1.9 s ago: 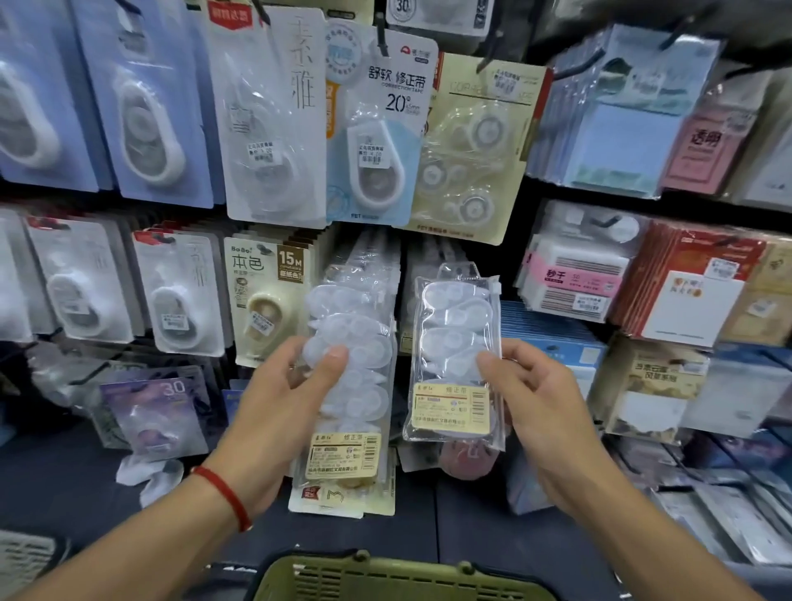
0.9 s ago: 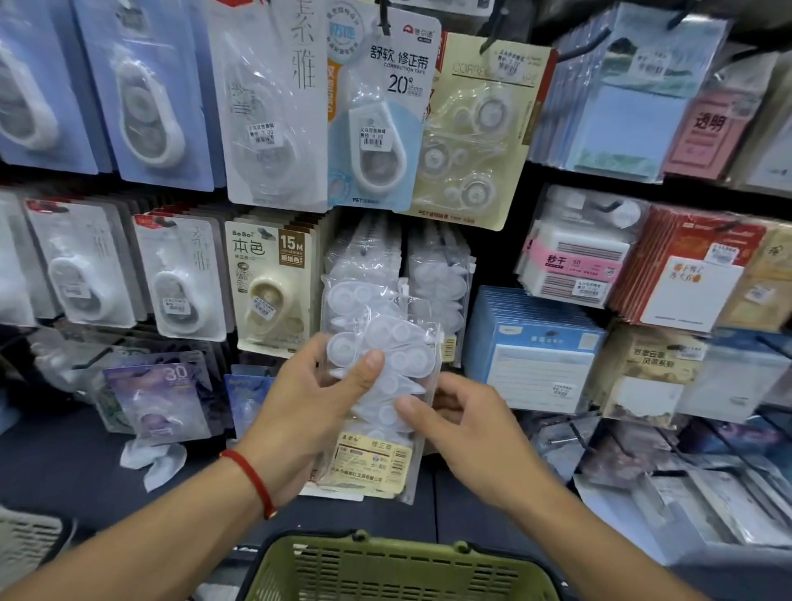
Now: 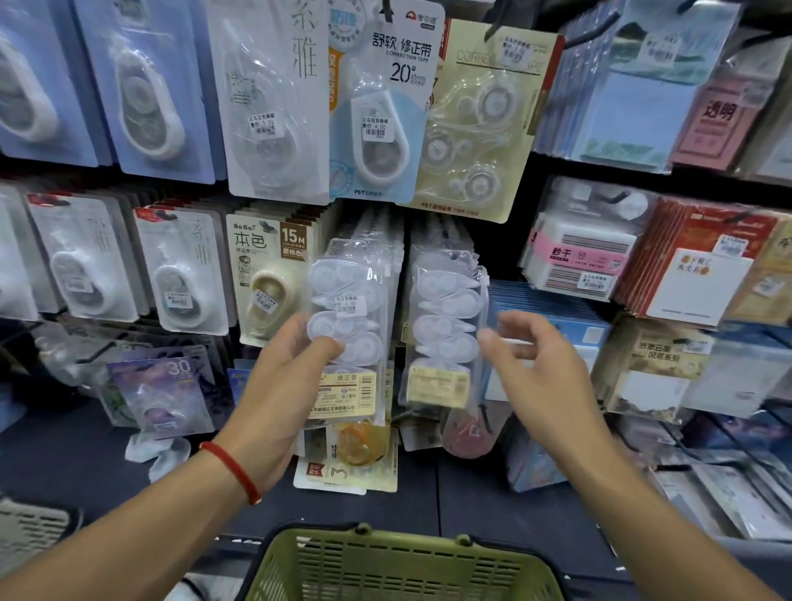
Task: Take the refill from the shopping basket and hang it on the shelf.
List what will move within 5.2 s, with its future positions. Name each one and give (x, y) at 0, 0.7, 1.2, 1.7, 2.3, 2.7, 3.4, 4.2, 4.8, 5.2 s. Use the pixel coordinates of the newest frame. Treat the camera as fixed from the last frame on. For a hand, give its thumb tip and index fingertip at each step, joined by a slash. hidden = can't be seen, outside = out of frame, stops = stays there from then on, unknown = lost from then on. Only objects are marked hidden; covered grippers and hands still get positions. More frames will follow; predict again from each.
clear refill pack with yellow label: (343, 337) (364, 291) (364, 291) (362, 284) (359, 302) (359, 302) (359, 302) (359, 302) hidden hidden
clear refill pack with yellow label: (444, 335) (451, 335) (444, 336) (427, 285) (427, 355) (427, 355) (427, 355) (427, 355) hidden hidden
clear bag of white tape refills: hidden hidden hidden hidden outside outside outside (438, 398) (368, 324) (350, 312)
left hand: (339, 342)/(352, 328) (398, 400)/(401, 339) (402, 393)/(399, 340) (350, 389)/(378, 331) outside outside outside/(397, 585) (439, 444)/(432, 386) (370, 311)/(373, 297) (358, 296)/(356, 282)
right hand: (481, 328)/(488, 319) (475, 333)/(458, 337) (467, 345)/(477, 321) (432, 366)/(420, 297) outside outside outside/(394, 595) (482, 384)/(501, 365) (467, 297)/(480, 274) (465, 280)/(471, 277)

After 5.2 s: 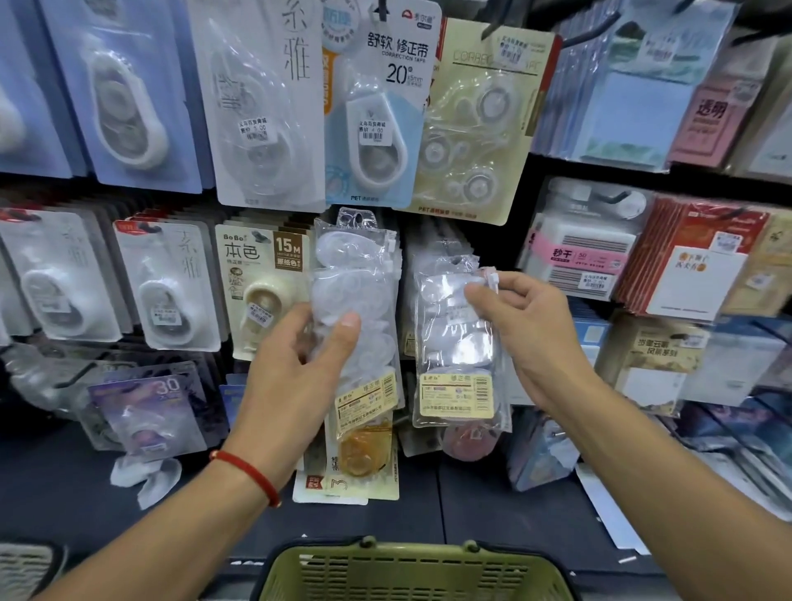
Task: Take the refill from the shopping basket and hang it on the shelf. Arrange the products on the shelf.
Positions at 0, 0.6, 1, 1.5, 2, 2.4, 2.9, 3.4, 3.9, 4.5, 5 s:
clear bag of white tape refills: (355, 325) (363, 314) (358, 312) (364, 294) (364, 294) (363, 293) (359, 304) (359, 304) (359, 304) (359, 304) (353, 298)
clear bag of white tape refills: (455, 347) (447, 350) (457, 348) (441, 347) (455, 347) (442, 312) (446, 324) (443, 300) (441, 301) (440, 311) (441, 298)
left hand: (364, 308)/(363, 295) (386, 331)/(377, 311) (369, 334)/(367, 307) (415, 387)/(407, 350) (425, 395)/(416, 358) (375, 391)/(382, 330) (338, 387)/(359, 353) (422, 358)/(412, 298) (447, 342)/(406, 268) (410, 349)/(401, 282) (343, 358)/(354, 302)
right hand: (468, 286)/(473, 281) (462, 325)/(464, 347) (472, 301)/(470, 332) (461, 326)/(455, 333) (472, 315)/(469, 335) (444, 372)/(436, 326) (511, 360)/(492, 341) (434, 311)/(487, 275) (442, 307)/(460, 266) (451, 315)/(478, 269) (393, 332)/(389, 292)

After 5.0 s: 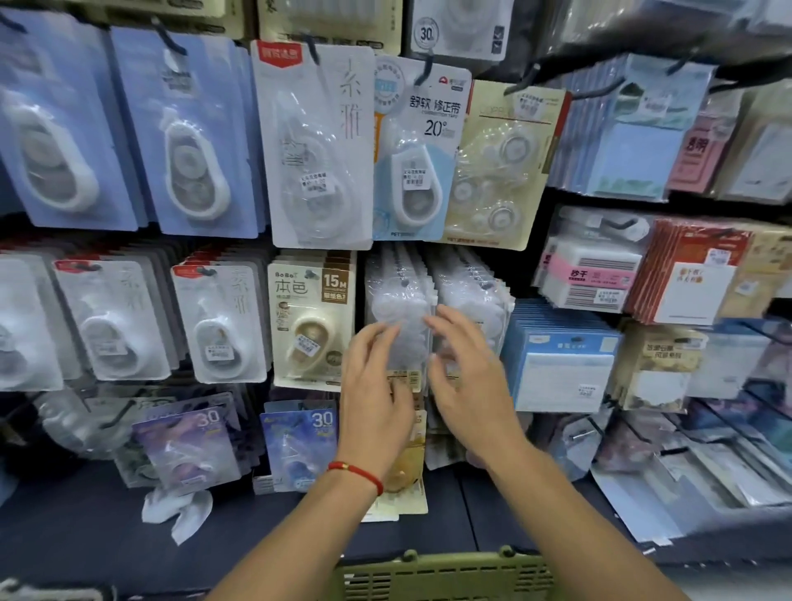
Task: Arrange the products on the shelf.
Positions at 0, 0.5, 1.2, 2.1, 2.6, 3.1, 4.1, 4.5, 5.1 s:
clear bag of white tape refills: (476, 320) (471, 331) stops
left hand: (388, 380)/(395, 327) (390, 395)/(412, 329) (301, 389)/(306, 334) (298, 368)/(268, 295) (189, 398)/(210, 335) (207, 368)/(209, 302) (105, 370)/(100, 304) (91, 368)/(61, 297) (28, 379)/outside
right hand: (434, 353)/(427, 316) (472, 381)/(466, 312) (376, 374)/(368, 330) (333, 377)/(337, 303) (326, 381)/(326, 315) (272, 359)/(249, 295) (144, 369)/(125, 295) (118, 371)/(127, 302) (115, 377)/(105, 313)

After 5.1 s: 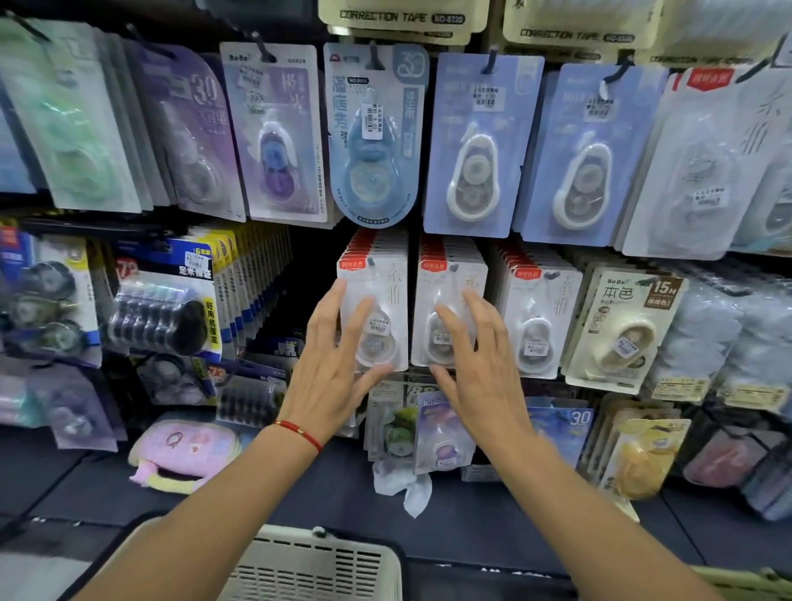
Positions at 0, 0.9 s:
left hand: (389, 361)/(364, 294) (371, 352)/(350, 287)

